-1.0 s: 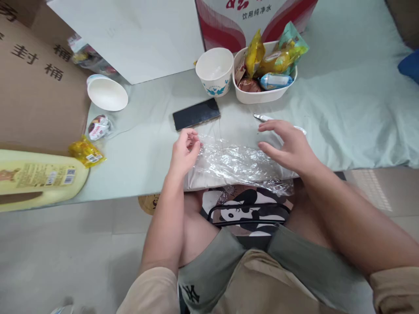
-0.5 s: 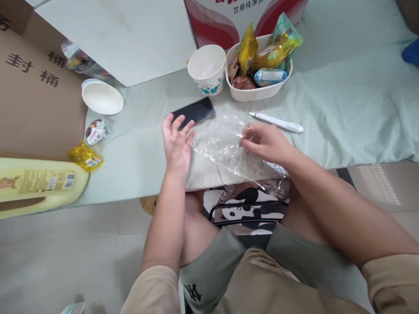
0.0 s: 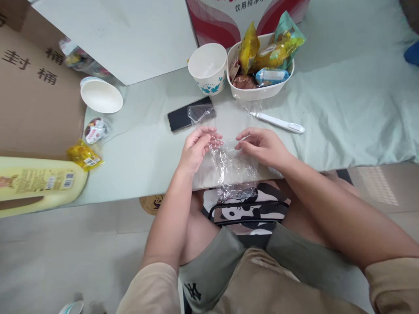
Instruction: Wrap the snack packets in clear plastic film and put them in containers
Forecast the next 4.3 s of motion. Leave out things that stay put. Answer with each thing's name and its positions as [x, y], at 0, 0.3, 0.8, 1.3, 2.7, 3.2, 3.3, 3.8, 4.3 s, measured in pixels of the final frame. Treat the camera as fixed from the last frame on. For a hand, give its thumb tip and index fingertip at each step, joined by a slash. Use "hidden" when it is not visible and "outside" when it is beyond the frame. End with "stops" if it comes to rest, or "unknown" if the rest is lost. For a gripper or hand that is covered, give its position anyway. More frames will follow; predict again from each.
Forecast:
clear plastic film sheet: [229, 153] [226, 148] [228, 146] [230, 150] [229, 140] [224, 137] [227, 134] [233, 132] [229, 143]
left hand: [212, 133]/[214, 130] [221, 142]/[218, 138] [218, 142]/[218, 134] [199, 130]/[204, 140] [213, 138]/[209, 133] [217, 143]/[204, 124] [216, 142]/[201, 123] [233, 147]/[225, 125] [236, 143]/[227, 134]
right hand: [235, 145]/[235, 142] [238, 141]/[234, 138] [236, 134]/[231, 133] [248, 133]/[246, 137] [244, 135]/[239, 130] [240, 141]/[249, 118] [245, 133]/[253, 123] [238, 144]/[243, 147] [232, 141]/[234, 132]

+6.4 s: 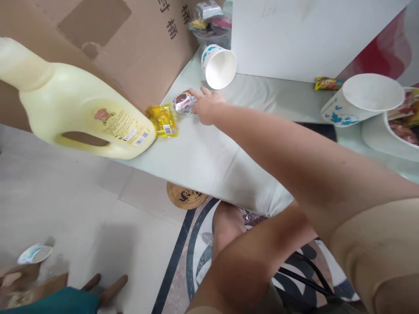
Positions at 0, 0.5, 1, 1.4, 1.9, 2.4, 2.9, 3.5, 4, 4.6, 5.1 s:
clear plastic film wrapper: [185, 103] [242, 113] outside outside outside outside outside outside outside outside [416, 213]
chocolate pie snack packet: [185, 102] [240, 111] outside outside outside outside outside [410, 182] [402, 184] [375, 182] [362, 191]
white utility knife: outside outside outside outside [414, 184] [376, 183] outside [416, 181] stops
right hand: [193, 120]/[196, 115] [243, 127]/[244, 111] outside outside outside/[404, 182] [405, 187]/[380, 190] outside/[413, 167] outside [417, 191]/[403, 188] [405, 217]/[389, 219] [382, 208]/[373, 180]

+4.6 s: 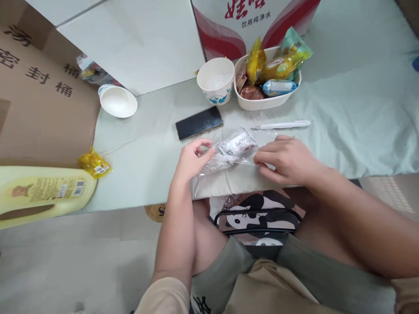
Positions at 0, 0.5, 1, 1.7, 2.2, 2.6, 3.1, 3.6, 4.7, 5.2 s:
clear plastic film wrapper: [228, 154] [239, 163] [234, 161] [230, 166] [230, 166] [222, 164] [249, 162] [255, 179] [253, 163] [260, 154]
chocolate pie snack packet: [237, 146] [241, 154] [280, 126] [251, 82] [253, 81] [259, 79] stops
left hand: [213, 150]/[212, 146] [228, 157]/[225, 151] [210, 140]/[212, 144] [209, 143]/[211, 147] [211, 143]/[213, 147] [218, 147]/[216, 140] [193, 124]/[198, 129] [226, 162]/[224, 147] [224, 173]/[230, 173] [218, 182]/[222, 174]
right hand: [259, 162]/[260, 167] [260, 158]/[251, 140] [265, 142]/[268, 116] [249, 80]/[256, 76] [265, 85]/[254, 61] [255, 176]/[235, 164] [267, 197]/[251, 177] [267, 190]/[261, 166] [268, 197]/[255, 176] [312, 155]/[298, 157]

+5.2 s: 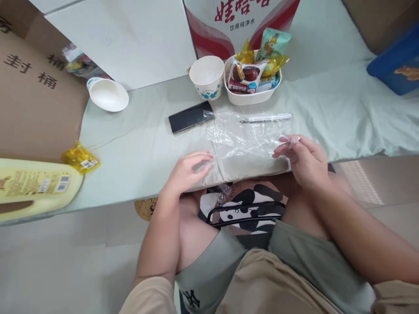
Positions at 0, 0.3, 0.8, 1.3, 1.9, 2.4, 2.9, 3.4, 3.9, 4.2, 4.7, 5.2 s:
clear plastic film wrapper: [247, 138] [238, 144] [236, 148] [231, 154] [220, 156] [234, 137] [233, 138] [231, 141] [233, 137] [224, 137] [230, 140] [236, 131]
left hand: [211, 168]/[214, 161] [197, 140]/[195, 146] [190, 144]/[190, 151] [192, 146]/[188, 137] [201, 139]/[194, 126] [219, 134]/[213, 128] [218, 137]/[218, 132] [206, 125]/[209, 139] [219, 143]/[210, 130] [213, 135]/[198, 117] [215, 133]/[207, 130] [216, 134]/[213, 130]
right hand: [291, 139]/[280, 143] [274, 154]/[276, 135] [278, 128]/[279, 123] [268, 148]/[266, 127] [235, 156]/[233, 155] [238, 127]/[240, 132] [240, 134]/[234, 128] [246, 137]/[244, 139] [256, 126]/[249, 124] [239, 150]/[227, 153] [235, 143]/[238, 124] [241, 132]/[241, 128]

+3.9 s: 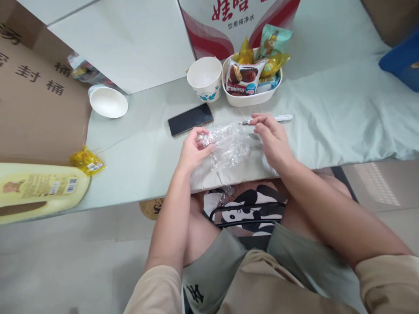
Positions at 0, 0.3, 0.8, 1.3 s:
clear plastic film wrapper: [227, 145] [218, 144] [222, 150] [228, 141]
left hand: [216, 147]/[207, 134] [210, 140]/[195, 121] [211, 138]/[204, 135] [213, 139]/[210, 134]
right hand: [253, 129]/[246, 127] [237, 154]/[225, 156] [232, 148]/[235, 128] [237, 137]/[238, 132]

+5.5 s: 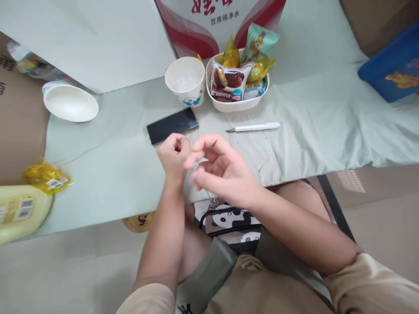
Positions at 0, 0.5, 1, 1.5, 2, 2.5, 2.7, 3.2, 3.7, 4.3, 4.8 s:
chocolate pie snack packet: [229, 82] [229, 82] [229, 82] [229, 82] [282, 89] [319, 28] [312, 14] hidden hidden hidden hidden
white oval tub of snacks: [238, 86] [238, 86] [238, 86] [238, 86] [279, 91] [319, 31] [314, 17] outside outside hidden hidden
white paper cup with blue print: [70, 101] [70, 101] [70, 101] [70, 101] [70, 101] [70, 101] [70, 101] [70, 101] [70, 101] [68, 102] [45, 145]
left hand: [186, 140]/[188, 146] [174, 140]/[176, 146] [136, 151]/[138, 161] [137, 150]/[142, 157] [175, 133]/[179, 140] [178, 126]/[181, 132] [179, 130]/[182, 137] [176, 133]/[179, 139] [153, 144]/[158, 152] [149, 165]/[162, 163] [162, 165]/[170, 173]
right hand: [192, 180]/[196, 174] [214, 150]/[222, 162] [180, 159]/[189, 163] [236, 117]/[232, 107] [279, 110]/[283, 113] [301, 72]/[306, 71] [294, 60]/[300, 57] [286, 67]/[287, 58] [215, 108]/[215, 108] [94, 107]/[88, 99] [63, 137]/[39, 127]

